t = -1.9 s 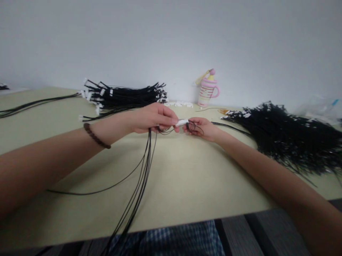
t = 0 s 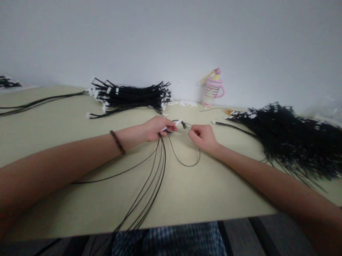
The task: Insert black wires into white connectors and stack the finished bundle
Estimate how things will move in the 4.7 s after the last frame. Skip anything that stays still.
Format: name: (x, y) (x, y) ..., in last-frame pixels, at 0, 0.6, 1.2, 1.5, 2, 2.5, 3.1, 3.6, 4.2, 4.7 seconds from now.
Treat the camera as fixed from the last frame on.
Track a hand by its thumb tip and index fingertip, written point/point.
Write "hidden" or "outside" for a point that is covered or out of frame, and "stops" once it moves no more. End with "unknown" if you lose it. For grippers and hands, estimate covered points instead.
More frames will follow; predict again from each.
black wire harness with white connectors: (168, 134) (168, 134) (167, 135) (168, 138) (168, 138) (163, 119) (168, 139) (167, 139) (159, 138) (158, 136)
left hand: (175, 127)/(176, 128) (176, 127)/(176, 129) (177, 128)/(176, 130) (179, 134)/(178, 136) (179, 134)/(178, 136) (171, 107)/(171, 108) (182, 133)/(181, 138) (183, 129)/(180, 134) (178, 126)/(168, 131) (154, 137)/(151, 131)
right hand: (191, 132)/(195, 139) (191, 132)/(197, 139) (189, 131)/(191, 136) (187, 132)/(187, 137) (186, 132)/(184, 136) (187, 133)/(185, 134) (196, 121)/(197, 118) (182, 130)/(178, 127) (181, 132)/(178, 130) (181, 133)/(178, 131)

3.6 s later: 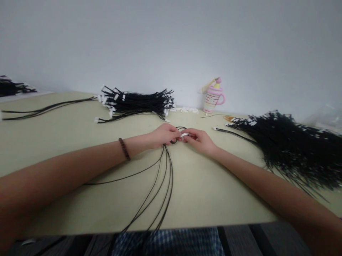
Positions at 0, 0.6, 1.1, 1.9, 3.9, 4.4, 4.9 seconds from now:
black wire harness with white connectors: (170, 144) (163, 143) (162, 141) (183, 135) (174, 132) (171, 131) (170, 131)
left hand: (186, 135)/(183, 139) (181, 132)/(172, 136) (159, 142)/(155, 136) (183, 134)/(176, 137) unknown
right hand: (184, 135)/(181, 133) (183, 138)/(181, 135) (183, 138)/(181, 137) (197, 128)/(192, 126) (190, 130)/(188, 132) stops

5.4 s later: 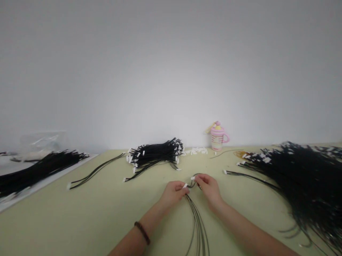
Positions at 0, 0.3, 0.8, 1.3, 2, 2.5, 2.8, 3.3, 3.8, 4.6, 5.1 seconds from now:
black wire harness with white connectors: (189, 192) (183, 186) (190, 193) (189, 194) (188, 198) (185, 191) (187, 193) (187, 194) (183, 189) stops
left hand: (190, 186)/(190, 189) (182, 176)/(183, 181) (190, 184)/(189, 190) (191, 185)/(191, 188) (191, 187)/(190, 189) (187, 179)/(188, 182) (189, 181)/(190, 185) (189, 181)/(190, 184) (183, 176)/(182, 179) stops
right hand: (195, 175)/(195, 177) (198, 170)/(197, 170) (195, 181)/(196, 181) (196, 181)/(196, 181) (194, 183)/(194, 183) (190, 196)/(191, 200) (184, 196)/(185, 210) (184, 195)/(188, 206) (195, 194)/(192, 188) (210, 173)/(208, 167) (198, 200)/(201, 207)

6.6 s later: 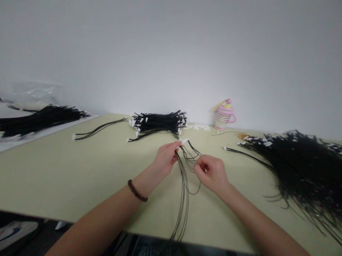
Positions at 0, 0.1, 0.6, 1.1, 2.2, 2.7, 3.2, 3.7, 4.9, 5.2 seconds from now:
black wire harness with white connectors: (183, 156) (183, 156) (190, 163) (190, 163) (176, 146) (183, 151) (189, 158) (190, 159) (192, 162) (193, 162)
left hand: (184, 143)/(183, 146) (185, 143)/(184, 147) (193, 153)/(191, 157) (193, 153)/(193, 157) (171, 133)/(171, 136) (181, 139)/(181, 141) (191, 147)/(190, 151) (192, 149)/(191, 153) (195, 152)/(195, 156) (195, 153)/(196, 158)
right hand: (198, 164)/(199, 171) (197, 164)/(197, 169) (196, 158)/(194, 160) (197, 158)/(195, 160) (244, 135)/(245, 136) (216, 141)/(215, 142) (198, 157)/(194, 158) (198, 157)/(196, 159) (198, 156)/(197, 162) (198, 156)/(197, 161)

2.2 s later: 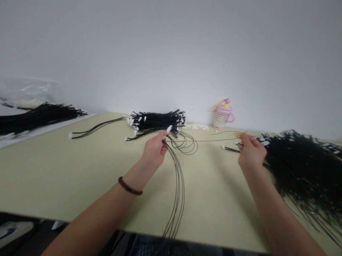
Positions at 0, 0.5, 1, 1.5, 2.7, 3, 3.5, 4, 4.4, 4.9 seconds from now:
black wire harness with white connectors: (173, 145) (180, 150) (186, 157) (187, 158) (189, 160) (190, 161) (180, 149) (188, 156) (191, 170) (186, 161)
left hand: (169, 132)/(169, 134) (178, 137)/(178, 140) (188, 146)/(188, 150) (189, 147)/(188, 152) (192, 151)/(192, 154) (192, 151)/(193, 156) (179, 138)/(179, 140) (191, 153)/(190, 156) (194, 166)/(193, 171) (188, 155)/(188, 158)
right hand: (241, 134)/(242, 135) (213, 139)/(213, 140) (195, 155)/(191, 156) (196, 155)/(193, 157) (195, 155)/(194, 161) (195, 155)/(194, 160) (193, 158)/(191, 159) (206, 149)/(205, 146) (208, 143)/(207, 143) (183, 166)/(182, 176)

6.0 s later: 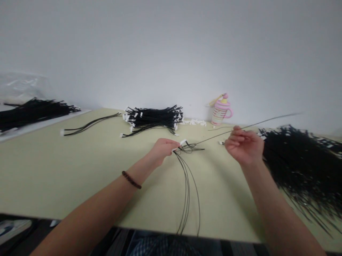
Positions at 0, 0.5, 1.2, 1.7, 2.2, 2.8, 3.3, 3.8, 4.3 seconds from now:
black wire harness with white connectors: (182, 153) (181, 151) (183, 151) (183, 152) (185, 152) (187, 156) (188, 157) (190, 159) (179, 145)
left hand: (181, 144)/(182, 148) (181, 142)/(181, 145) (184, 143)/(183, 146) (184, 143)/(184, 146) (186, 144)/(186, 146) (188, 147)/(189, 150) (188, 147)/(189, 151) (188, 149)/(189, 156) (180, 135)/(179, 140)
right hand: (238, 131)/(236, 132) (213, 136)/(212, 135) (192, 152)/(191, 155) (193, 151)/(192, 155) (193, 151)/(191, 156) (191, 154)/(190, 159) (191, 153)/(190, 157) (191, 153)/(188, 156) (195, 153)/(194, 156)

